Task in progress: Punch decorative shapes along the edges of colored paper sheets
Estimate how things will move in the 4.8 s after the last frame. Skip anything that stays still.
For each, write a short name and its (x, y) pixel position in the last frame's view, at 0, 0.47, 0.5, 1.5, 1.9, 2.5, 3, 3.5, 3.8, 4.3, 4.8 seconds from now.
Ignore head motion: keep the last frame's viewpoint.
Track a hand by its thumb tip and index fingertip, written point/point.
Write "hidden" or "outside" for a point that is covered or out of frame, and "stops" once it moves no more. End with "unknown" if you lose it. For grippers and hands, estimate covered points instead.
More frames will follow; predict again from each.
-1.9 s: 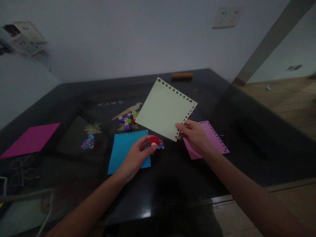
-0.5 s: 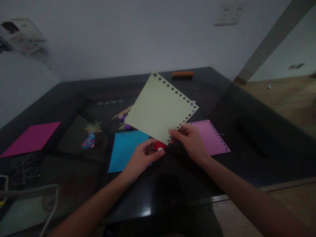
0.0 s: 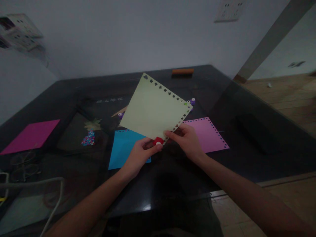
pale green paper sheet: (155, 109) (164, 119) (164, 120) (165, 125) (164, 124) (164, 125) (165, 125) (165, 125) (167, 124) (167, 124) (169, 123)

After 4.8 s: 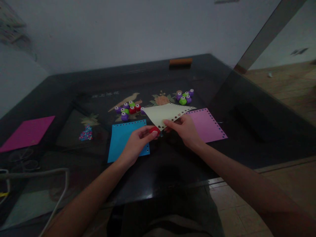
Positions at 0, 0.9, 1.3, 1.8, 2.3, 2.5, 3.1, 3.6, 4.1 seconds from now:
pale green paper sheet: (166, 114) (170, 113) (170, 111) (170, 112) (172, 106) (178, 98) (223, 93) (235, 88) (234, 88)
red craft punch: (155, 132) (154, 132) (156, 130) (155, 127) (150, 126) (150, 125) (175, 104) (189, 89) (182, 97)
left hand: (157, 132)/(158, 129) (156, 139)/(158, 126) (156, 137)/(157, 127) (153, 128)/(156, 124) (147, 123)/(153, 123) (151, 125)/(153, 122) (173, 110)/(173, 107) (185, 96)/(185, 93) (177, 104)/(178, 101)
right hand: (163, 121)/(166, 125) (167, 117)/(169, 120) (166, 117)/(169, 121) (167, 117)/(168, 120) (171, 114)/(172, 115) (183, 107)/(187, 112) (230, 104)/(226, 103) (242, 100)/(237, 100) (242, 100)/(236, 99)

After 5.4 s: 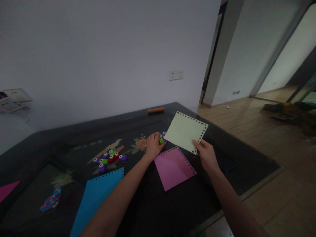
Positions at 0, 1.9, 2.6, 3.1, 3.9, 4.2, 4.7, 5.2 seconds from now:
pale green paper sheet: (186, 132) (178, 136) (166, 160) (176, 151) (173, 164) stops
green craft punch: (161, 140) (151, 139) stops
right hand: (192, 141)/(191, 140) (186, 144)/(185, 143) (177, 154)/(178, 150) (186, 150)/(187, 145) (182, 157)/(183, 150) stops

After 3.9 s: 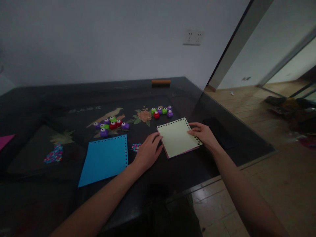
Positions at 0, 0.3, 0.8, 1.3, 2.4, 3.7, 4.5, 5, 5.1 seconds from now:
right hand: (187, 132)/(188, 125) (187, 132)/(187, 126) (187, 133)/(187, 126) (187, 133)/(187, 126) (188, 133)/(188, 129) (191, 127)/(190, 127) (123, 144)/(123, 134) (123, 144)/(121, 136) (123, 143)/(122, 136)

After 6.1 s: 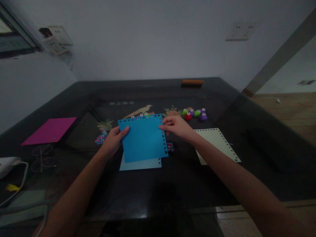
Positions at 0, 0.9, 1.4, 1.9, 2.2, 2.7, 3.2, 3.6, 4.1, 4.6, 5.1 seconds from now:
bright blue paper sheet: (143, 138) (150, 137) (149, 136) (145, 131) (136, 124) (125, 117) (115, 112) (107, 108) (107, 108) (108, 109) (135, 122)
purple craft punch: hidden hidden hidden hidden hidden hidden hidden hidden (141, 116) (147, 108) (174, 137)
left hand: (131, 128)/(132, 130) (144, 150)/(144, 145) (145, 150)/(143, 149) (142, 147)/(137, 150) (136, 139)/(128, 146) (130, 131)/(122, 137) unknown
right hand: (159, 128)/(163, 129) (165, 123)/(169, 125) (165, 121)/(168, 125) (167, 119)/(168, 124) (166, 121)/(167, 125) (158, 124)/(160, 129) (155, 118)/(154, 119) (149, 114)/(149, 114) (141, 118)/(141, 116) (143, 114)/(143, 110) (172, 143)/(171, 133)

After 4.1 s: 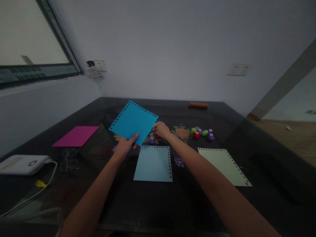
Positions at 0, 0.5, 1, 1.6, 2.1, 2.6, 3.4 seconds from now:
bright blue paper sheet: (134, 122) (134, 123) (154, 135) (162, 144) stops
purple craft punch: (154, 130) (160, 125) (186, 152) (190, 157) stops
left hand: (140, 134)/(134, 139) (140, 135)/(134, 141) (158, 148)/(151, 153) (165, 157)/(158, 164) (165, 158)/(158, 165) (165, 159)/(158, 165) (166, 160)/(158, 170)
right hand: (154, 133)/(154, 131) (156, 129)/(157, 125) (185, 158)/(183, 148) (192, 157)/(187, 149) (191, 158)/(188, 152) stops

